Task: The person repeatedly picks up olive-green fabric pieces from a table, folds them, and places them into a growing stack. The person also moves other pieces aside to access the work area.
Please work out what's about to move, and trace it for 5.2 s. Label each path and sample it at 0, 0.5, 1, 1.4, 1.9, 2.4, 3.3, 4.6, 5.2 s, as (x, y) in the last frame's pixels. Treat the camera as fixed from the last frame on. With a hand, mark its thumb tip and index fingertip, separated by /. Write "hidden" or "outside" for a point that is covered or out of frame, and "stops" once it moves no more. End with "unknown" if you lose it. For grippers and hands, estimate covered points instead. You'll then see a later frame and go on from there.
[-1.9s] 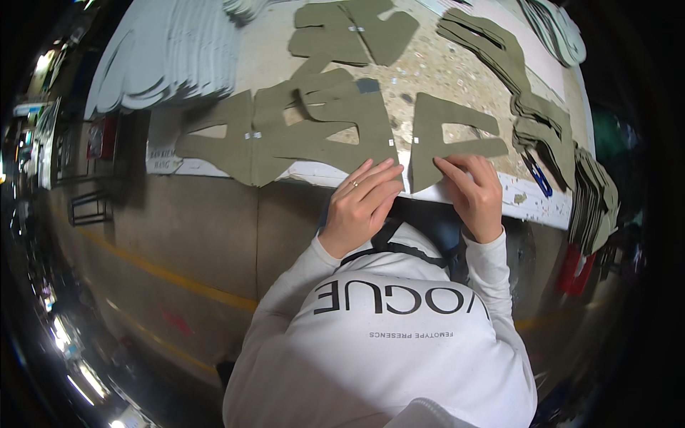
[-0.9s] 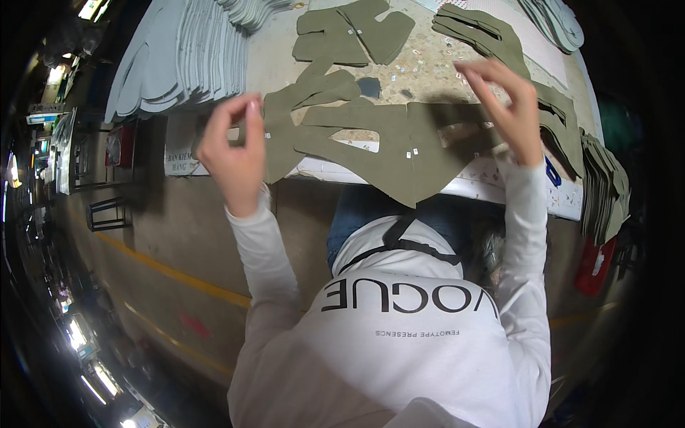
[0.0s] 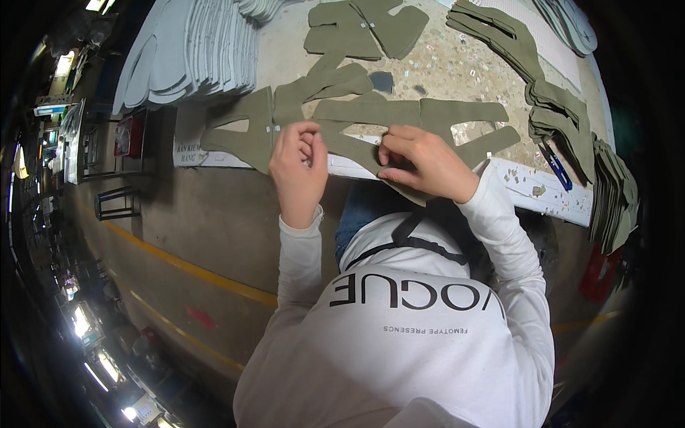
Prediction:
long olive forked fabric piece: (441, 120) (441, 120) (441, 120) (441, 120) (441, 120) (441, 120) (488, 113) (441, 99) (401, 149)
long olive forked fabric piece: (380, 116) (403, 147) (403, 147) (403, 147) (403, 147) (403, 147) (344, 133) (366, 159) hidden
short olive notched fabric piece: (342, 31) (342, 31) (342, 30) (327, 30) (354, 90) (395, 135) (402, 145) (411, 159) hidden
short olive notched fabric piece: (394, 27) (392, 27) (387, 23) (528, 74) (512, 128) (444, 141) (443, 133) hidden hidden
left hand: (315, 135)/(312, 127) (312, 48)/(298, 43) (308, 32)/(297, 32) (267, 45)/(268, 28) (318, 127)/(309, 92) (388, 173)/(382, 140) (403, 190)/(412, 198) (405, 189)/(417, 194) (399, 198)/(410, 194)
right hand: (386, 175)/(391, 159) (409, 23)/(413, 11) (406, 16)/(412, 8) (547, 60)/(540, 40) (526, 151)/(529, 116) (457, 175)/(467, 137) (446, 186)/(431, 146) (500, 140)/(479, 83) (430, 189)/(421, 160)

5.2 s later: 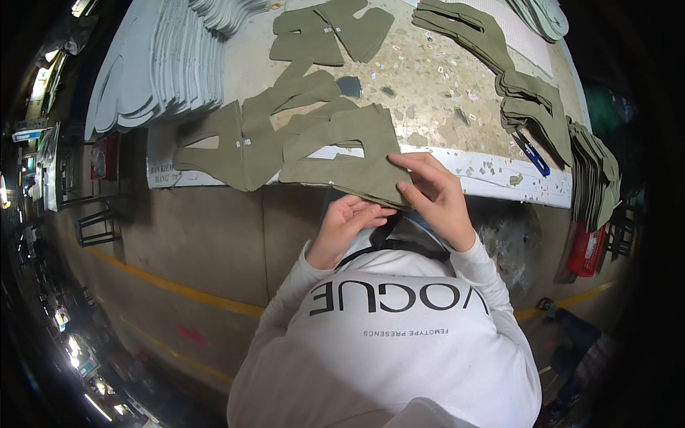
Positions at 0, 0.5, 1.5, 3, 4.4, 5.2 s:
long olive forked fabric piece: (372, 153) (366, 167) (57, 66) (111, 79) stops
long olive forked fabric piece: hidden hidden (263, 130) (289, 141) (278, 123) (283, 123)
left hand: (375, 201)/(385, 196) (365, 202)/(376, 191) (54, 89)/(61, 71) (275, 145)/(254, 111) (265, 137)/(251, 132) (270, 124)/(254, 115)
right hand: (405, 190)/(393, 162) (395, 192)/(384, 157) (419, 128)/(408, 116) (333, 160)/(305, 150) (381, 116)/(381, 84) (364, 145)/(352, 127)

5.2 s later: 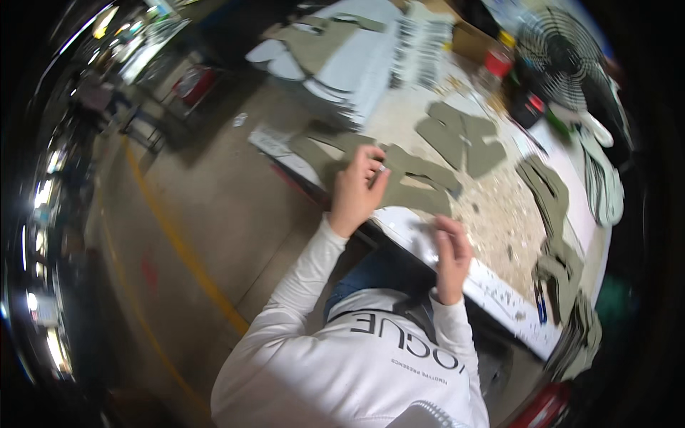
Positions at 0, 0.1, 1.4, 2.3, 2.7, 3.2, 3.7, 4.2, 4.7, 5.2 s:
long olive forked fabric piece: (394, 180) (401, 180) (468, 248) (476, 244) (477, 245) (481, 241) (481, 241) (472, 254) (471, 257) (471, 248)
long olive forked fabric piece: (337, 155) (337, 155) (337, 155) (345, 161) (382, 154) (439, 239) (452, 239) (454, 239) (466, 246) (476, 228)
left hand: (387, 174)/(382, 160) (393, 176)/(389, 153) (338, 181)/(340, 160) (325, 194)/(332, 181) (387, 175)/(389, 169) (410, 236)/(429, 239) (391, 169)/(407, 157) (416, 275)/(436, 271) (431, 272)/(443, 267) (473, 294)/(489, 280)
right hand: (438, 234)/(439, 216) (421, 245)/(417, 228) (514, 289)/(518, 280) (444, 276)/(447, 261) (452, 256)/(454, 239) (439, 256)/(455, 221) (444, 262)/(468, 228) (456, 296)/(460, 275) (470, 304)/(481, 288) (528, 308)/(536, 299)

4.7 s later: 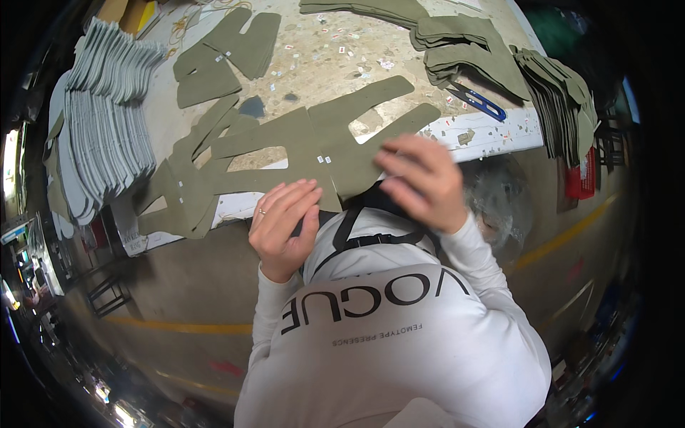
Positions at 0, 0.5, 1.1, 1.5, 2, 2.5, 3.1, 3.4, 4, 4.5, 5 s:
long olive forked fabric piece: (340, 144) (336, 130) (330, 140) (313, 136) (313, 152) (317, 154) (319, 153) (320, 153) (361, 124) (352, 135) (361, 136)
long olive forked fabric piece: (303, 158) (283, 138) stops
blue thread snips: (478, 103) (462, 103) (434, 122) (343, 156) (340, 176) (343, 175) (345, 173) (347, 173) (459, 92) (468, 104) (468, 104)
left hand: (315, 203)/(319, 189) (389, 167)/(388, 140) (328, 129)/(318, 103) (278, 167)/(290, 150) (303, 177)/(287, 177) (308, 177)/(294, 179) (309, 178)/(296, 177) (310, 178)/(297, 177) (339, 155)/(336, 132) (348, 144)/(325, 99) (365, 163)/(340, 101)
right hand: (394, 181)/(386, 158) (470, 117)/(471, 100) (420, 124)/(416, 111) (323, 163)/(340, 145) (324, 180)/(345, 172) (328, 181)/(351, 174) (330, 176)/(352, 174) (331, 177)/(353, 172) (435, 131)/(445, 105) (367, 176)/(377, 158) (440, 79)/(375, 68)

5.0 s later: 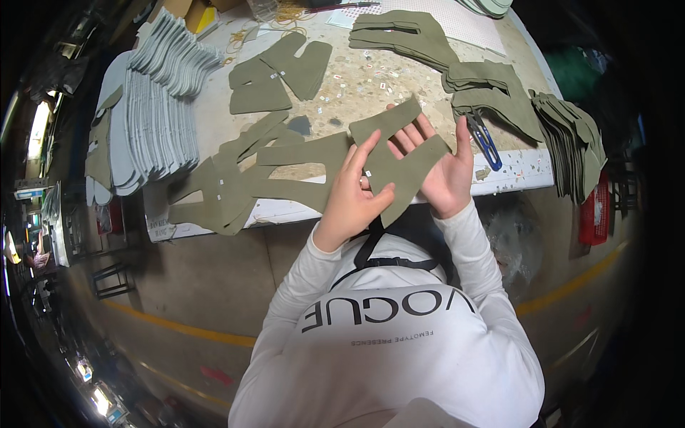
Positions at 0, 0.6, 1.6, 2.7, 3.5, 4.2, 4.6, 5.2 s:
long olive forked fabric piece: (391, 166) (383, 161) (383, 161) (383, 161) (383, 161) (383, 161) (425, 143) (323, 172)
long olive forked fabric piece: (330, 163) (337, 175) (285, 171) (285, 171) (285, 171) (285, 171) (285, 171) hidden
short olive notched fabric piece: (258, 88) (258, 88) (258, 88) (220, 132) (329, 169) (343, 186) (332, 158) (332, 158)
short olive notched fabric piece: (301, 67) (301, 67) (301, 67) (471, 76) (380, 156) (382, 172) (384, 160) (271, 186)
left hand: (393, 187)/(377, 131) (339, 226)/(348, 200) (238, 103)/(221, 100) (188, 141)/(193, 119) (337, 203)/(321, 175) (344, 222)/(342, 202) (361, 181)/(357, 157) (255, 205)/(257, 170)
right hand: (464, 119)/(409, 105) (403, 212)/(399, 177) (335, 46)/(336, 33) (502, 52)/(494, 35) (403, 189)/(407, 152) (405, 213)/(406, 179) (408, 212)/(399, 186) (371, 199)/(369, 171)

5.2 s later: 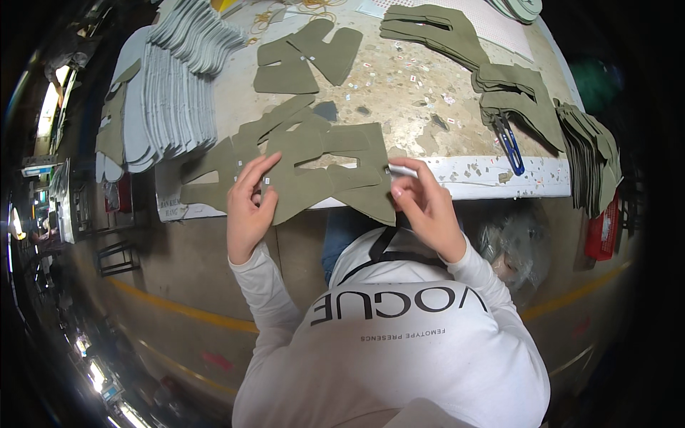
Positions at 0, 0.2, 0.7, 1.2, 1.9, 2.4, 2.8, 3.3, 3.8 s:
long olive forked fabric piece: (345, 160) (344, 147) (380, 162) (383, 162) (387, 161) (385, 149) (388, 149) hidden hidden
long olive forked fabric piece: hidden hidden hidden (342, 166) (447, 148) hidden hidden hidden hidden
short olive notched fabric piece: (369, 171) (367, 172) (518, 164) (413, 167) (500, 132) (337, 184) (348, 172) (458, 90) hidden
short olive notched fabric piece: (291, 171) (293, 171) (327, 174) (320, 185) (335, 184) (345, 153) hidden hidden hidden
left hand: (274, 189)/(278, 153) (277, 191)/(275, 160) (307, 185)/(302, 156) (289, 188)/(289, 166) (317, 203)/(313, 175) (338, 193)/(322, 156) (334, 189)/(322, 157) (321, 185)/(320, 163) (247, 180)/(245, 164)
right hand: (394, 192)/(394, 163) (386, 176)/(380, 139) (535, 168)/(529, 110) (435, 171)/(423, 126) (514, 138)/(502, 101) (359, 187)/(336, 162) (360, 181)/(332, 148) (491, 87)/(456, 57) (553, 108)/(547, 91)

